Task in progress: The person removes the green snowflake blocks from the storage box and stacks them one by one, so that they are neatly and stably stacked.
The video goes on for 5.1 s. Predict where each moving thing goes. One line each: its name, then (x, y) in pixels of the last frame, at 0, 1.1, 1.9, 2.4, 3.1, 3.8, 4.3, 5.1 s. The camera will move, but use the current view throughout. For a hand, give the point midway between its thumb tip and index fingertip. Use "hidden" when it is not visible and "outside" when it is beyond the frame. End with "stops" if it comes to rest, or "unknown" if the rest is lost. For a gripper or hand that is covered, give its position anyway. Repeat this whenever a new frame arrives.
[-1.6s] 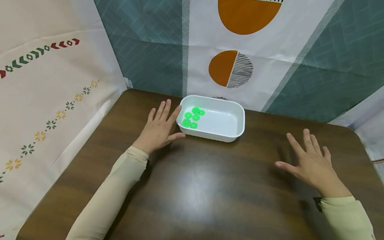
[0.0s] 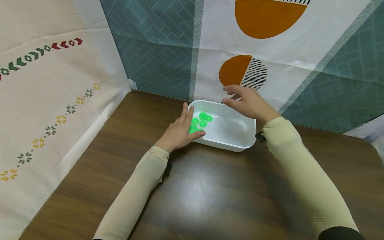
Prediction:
green snowflake block: (204, 116) (204, 116) (204, 119) (208, 112) (228, 103) (258, 116) (284, 117) (279, 128)
right hand: (221, 95) (201, 115) (202, 119) (206, 112) (226, 103) (256, 114) (282, 116) (278, 127)

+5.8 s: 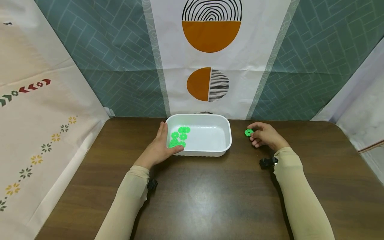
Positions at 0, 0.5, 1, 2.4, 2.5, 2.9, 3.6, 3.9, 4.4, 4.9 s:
green snowflake block: (182, 130) (182, 130) (182, 130) (182, 130) (182, 130) (182, 130) (182, 130) (182, 130) (179, 130) (174, 128)
right hand: (249, 131) (249, 131) (248, 130) (199, 109) (195, 110) (184, 117) (183, 130) (180, 131) (179, 133) (176, 129)

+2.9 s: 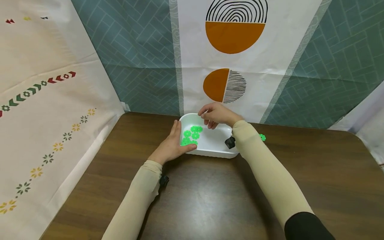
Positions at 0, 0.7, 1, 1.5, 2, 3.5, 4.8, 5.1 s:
green snowflake block: (194, 129) (194, 129) (194, 129) (192, 129) (188, 127) (210, 109) (263, 133) (262, 134)
right hand: (198, 116) (196, 130) (193, 130) (192, 132) (189, 128) (211, 106) (264, 131) (263, 133)

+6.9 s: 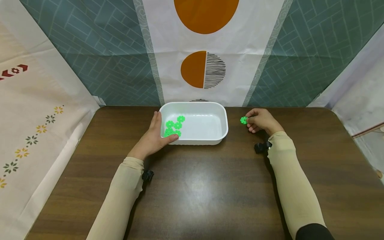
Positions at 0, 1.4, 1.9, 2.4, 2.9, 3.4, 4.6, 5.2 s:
right hand: (245, 119) (244, 119) (245, 119) (245, 117) (237, 101) (206, 95) (179, 120) (183, 122)

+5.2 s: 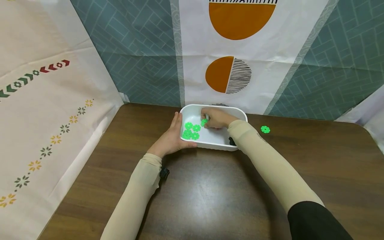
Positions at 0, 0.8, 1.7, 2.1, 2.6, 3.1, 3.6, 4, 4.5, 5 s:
green snowflake block: (205, 122) (204, 113) (236, 101) (264, 107) (268, 122) (267, 127) stops
right hand: (203, 124) (202, 116) (233, 102) (261, 106) (268, 121) (268, 126) stops

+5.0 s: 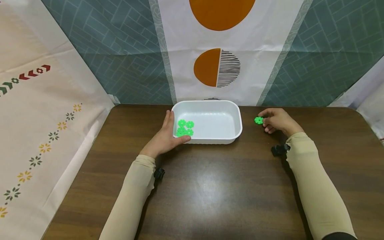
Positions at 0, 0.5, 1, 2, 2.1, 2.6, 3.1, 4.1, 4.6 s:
green snowflake block: (181, 131) (181, 131) (181, 131) (181, 131) (181, 131) (181, 131) (181, 131) (181, 124) (185, 109)
right hand: (259, 118) (260, 119) (261, 118) (208, 99) (203, 99) (182, 119) (179, 133) (182, 123) (184, 107)

